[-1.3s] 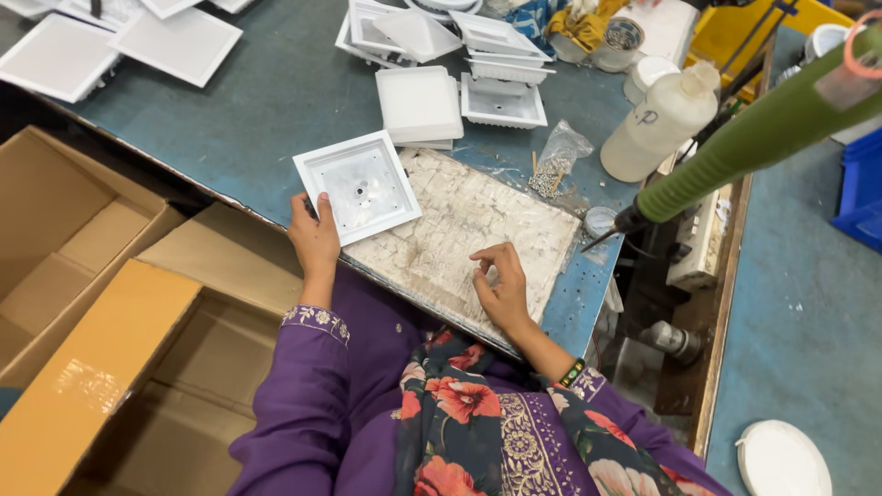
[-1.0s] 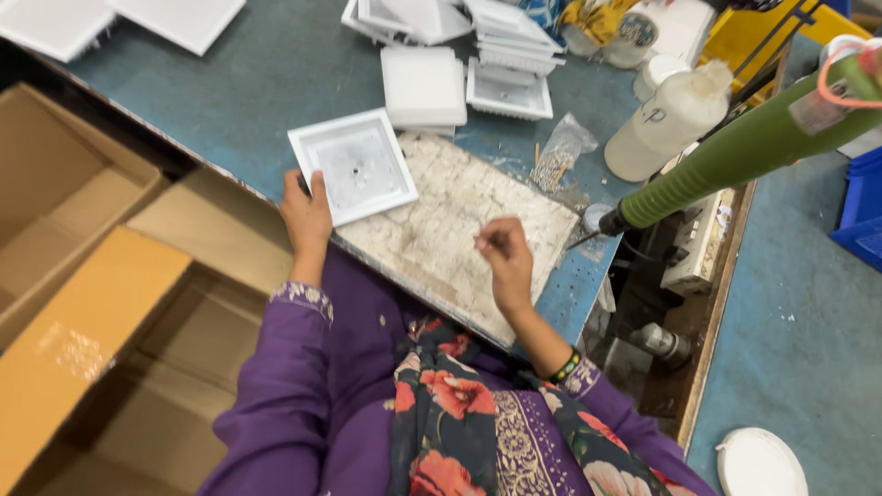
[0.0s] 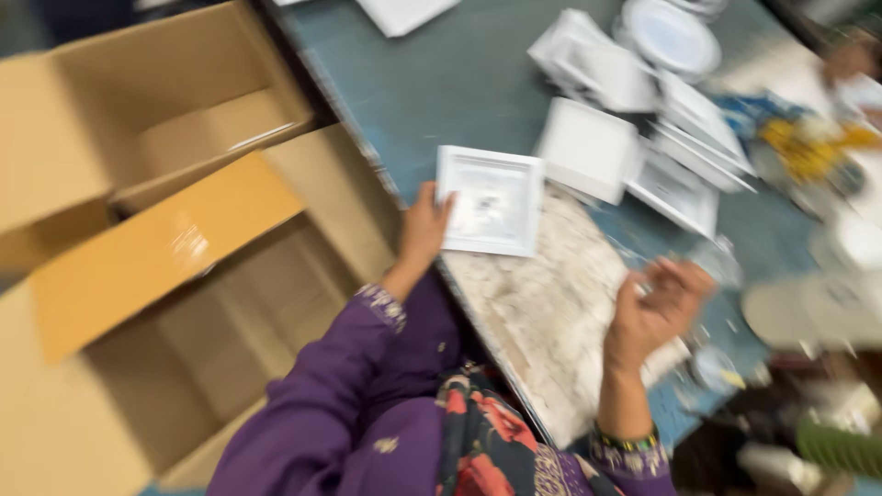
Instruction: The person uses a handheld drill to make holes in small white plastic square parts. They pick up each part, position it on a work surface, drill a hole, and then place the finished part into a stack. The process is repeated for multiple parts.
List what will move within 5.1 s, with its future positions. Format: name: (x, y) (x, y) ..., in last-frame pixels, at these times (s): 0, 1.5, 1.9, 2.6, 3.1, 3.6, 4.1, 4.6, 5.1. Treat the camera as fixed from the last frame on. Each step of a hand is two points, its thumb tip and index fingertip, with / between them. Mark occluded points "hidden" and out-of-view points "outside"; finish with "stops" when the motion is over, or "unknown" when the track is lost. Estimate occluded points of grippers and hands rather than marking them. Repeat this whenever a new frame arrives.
white square housing: (488, 201) (489, 204) (479, 173) outside outside (646, 50) (490, 7) (538, 41) (538, 41)
left hand: (452, 194)/(441, 187) (453, 198)/(444, 193) (430, 182)/(429, 178) (488, 28)/(463, 29) (501, 21)/(475, 22) (606, 38)/(602, 47) (482, 26)/(459, 26) (479, 21)/(469, 9) outside/(377, 1)
right hand: (630, 269)/(662, 266) (569, 285)/(566, 279) (554, 285)/(547, 285) (537, 286)/(538, 289) (535, 284)/(536, 287) (538, 285)/(540, 287) (533, 280)/(535, 282) (540, 287)/(543, 290) (541, 286)/(542, 292)

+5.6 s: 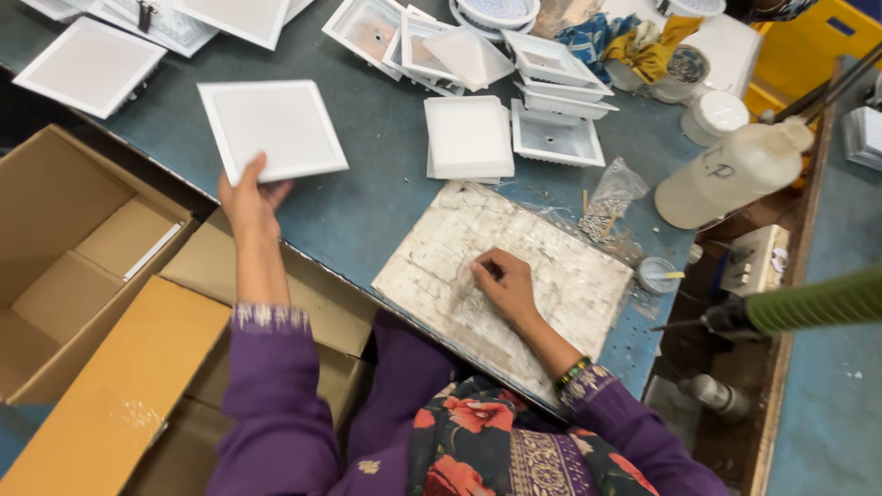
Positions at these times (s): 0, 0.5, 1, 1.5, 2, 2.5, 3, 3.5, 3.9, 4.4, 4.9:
white square housing with black clips: (271, 130) (495, 309) (584, 317) (583, 335) (566, 332) (575, 336) (566, 342) (570, 338) stops
green electric drill: (810, 304) (810, 304) (810, 304) (810, 304) (810, 304) (866, 250) (811, 277) (754, 276) (758, 276) (745, 283) (742, 286)
left hand: (261, 158)/(249, 151) (455, 348)/(444, 312) (577, 371)/(560, 314) (559, 330)/(563, 309) (556, 288)/(533, 305) (574, 304)/(550, 310) (578, 305)/(543, 310) stops
right hand: (475, 266)/(475, 269) (532, 309)/(522, 278) (602, 340)/(619, 312) (570, 346)/(582, 318) (562, 347)/(572, 318) outside outside/(771, 274) outside/(694, 298) outside/(694, 297) (855, 348)/(683, 291) (845, 340)/(678, 279)

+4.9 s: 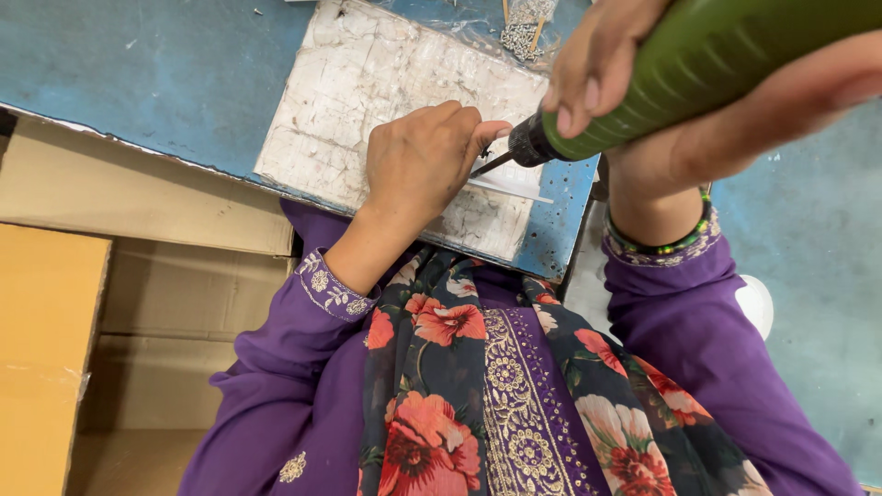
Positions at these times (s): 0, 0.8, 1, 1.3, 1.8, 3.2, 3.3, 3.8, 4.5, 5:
white square housing with black clips: (496, 178) (490, 177) (497, 181) (486, 191) (462, 179) (387, 144) (415, 193) (426, 165) (473, 153) (433, 153)
green electric drill: (703, 66) (679, 42) (627, 31) (800, 46) stops
left hand: (502, 127)/(459, 142) (496, 128)/(458, 143) (491, 137)/(473, 152) (466, 145)/(454, 164) (450, 138)/(442, 150) (304, 102)/(346, 109) (357, 120)/(394, 133) (377, 120)/(408, 112) (466, 158)/(463, 126) (445, 89)/(408, 121)
right hand: (848, 97)/(618, 58) (848, 25)/(676, 3) outside (610, 99)/(777, 9) (471, 198)/(462, 191) (457, 120)/(431, 103) (472, 128)/(429, 108) (446, 207)/(467, 140) (472, 178)/(468, 127) (680, 126)/(760, 70)

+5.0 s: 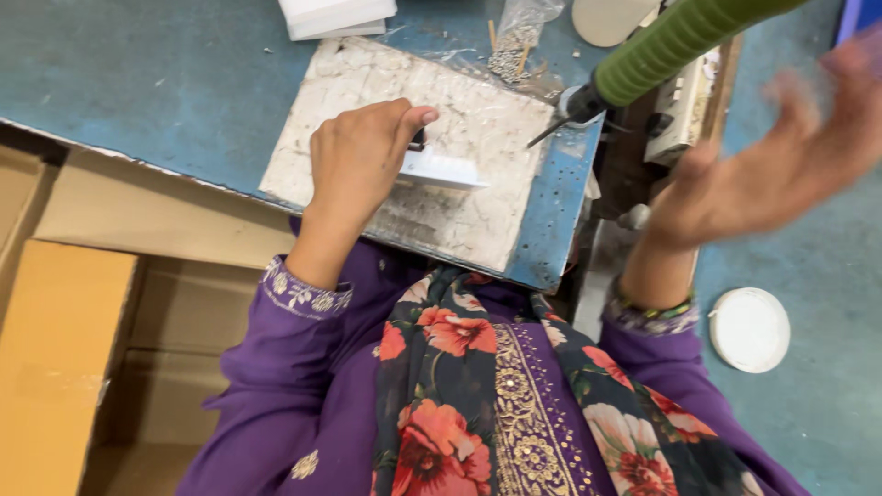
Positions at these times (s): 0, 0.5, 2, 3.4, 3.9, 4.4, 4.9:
white square housing with black clips: (425, 168) (414, 179) (427, 175) (446, 162) (442, 160) (436, 161) (429, 159)
green electric drill: (675, 41) (562, 53) (482, 35) (668, 31) (755, 83) stops
left hand: (431, 110)/(401, 140) (440, 113)/(415, 133) (428, 119)/(417, 133) (439, 120)/(417, 133) (436, 121)/(414, 134) (436, 118)/(417, 129) (427, 113)/(412, 124)
right hand: (647, 135)/(717, 80) outside (400, 6)/(416, 32) (595, 42)/(602, 9) (527, 101)/(525, 118) (510, 134)/(497, 130) (453, 201)/(475, 185)

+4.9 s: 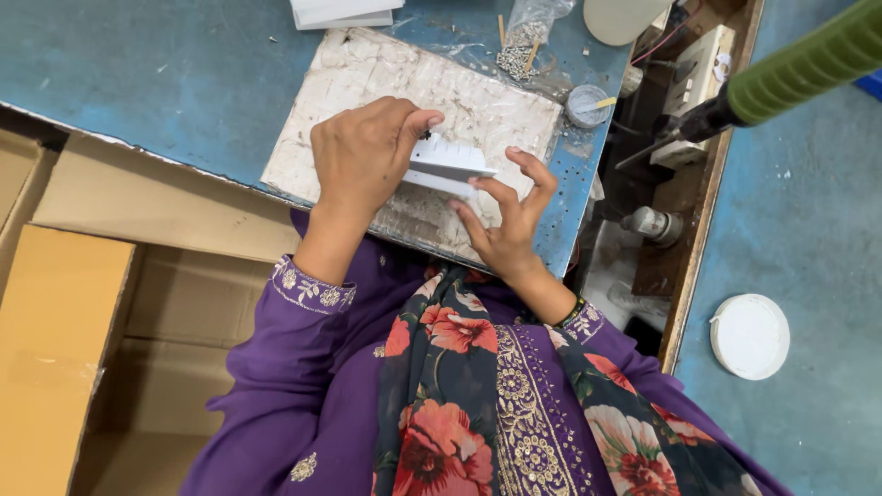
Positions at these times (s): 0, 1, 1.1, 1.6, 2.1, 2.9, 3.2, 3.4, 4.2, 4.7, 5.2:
white square housing with black clips: (436, 157) (294, 128) (294, 132) outside outside outside outside outside hidden hidden hidden
white square light panel with black clips: hidden hidden hidden outside outside outside outside outside (349, 106) (297, 142) (284, 162)
translucent white square diffuser sheet: (436, 182) outside outside outside stops
left hand: (435, 110)/(419, 121) (237, 116)/(256, 133) (238, 115)/(256, 133) (97, 14)/(91, 16) outside outside outside outside (293, 95)/(293, 58) (243, 142)/(239, 109) (232, 162)/(224, 136)
right hand: (456, 200)/(479, 184) (349, 3)/outside (345, 18)/outside (376, 128)/(378, 125) (364, 127)/(369, 125) (367, 124)/(371, 124) (367, 120)/(371, 120) (367, 111)/(373, 110) (442, 187)/(436, 118) (434, 178)/(473, 115) (453, 160)/(455, 142)

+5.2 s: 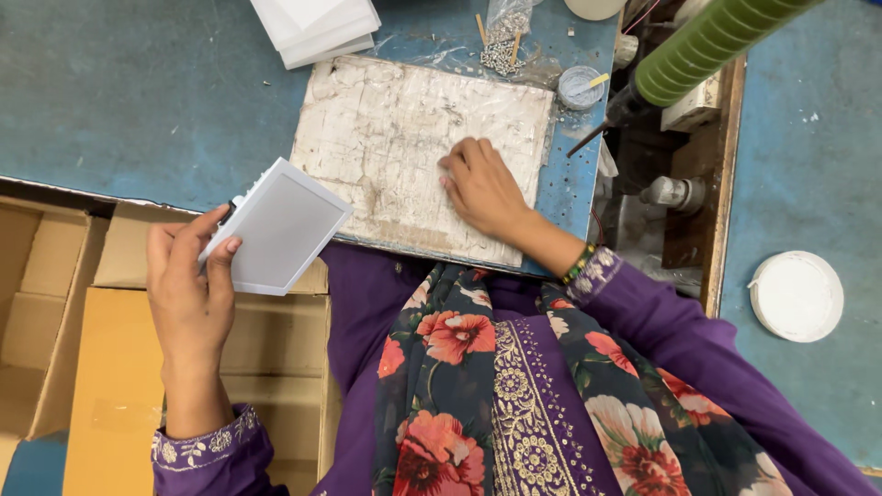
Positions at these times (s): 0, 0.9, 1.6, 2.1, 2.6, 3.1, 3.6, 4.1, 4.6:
white square light panel with black clips: (277, 227) (286, 227) (343, 224) (450, 171) (432, 176) (420, 197) (416, 196) stops
green electric drill: (703, 44) (703, 44) (703, 44) (703, 44) (703, 44) (693, 5) (522, 52) (434, 93) (333, 121)
left hand: (234, 235)/(223, 213) (246, 237)/(237, 216) (320, 229)/(320, 198) (447, 172)/(430, 140) (407, 111)/(389, 141) (424, 134)/(405, 154) stops
right hand: (443, 181)/(442, 163) (496, 183)/(508, 149) (438, 215)/(437, 149) (459, 177)/(462, 149) (470, 198)/(476, 155) outside outside/(590, 39) (813, 9)/(555, 62) (770, 28)/outside

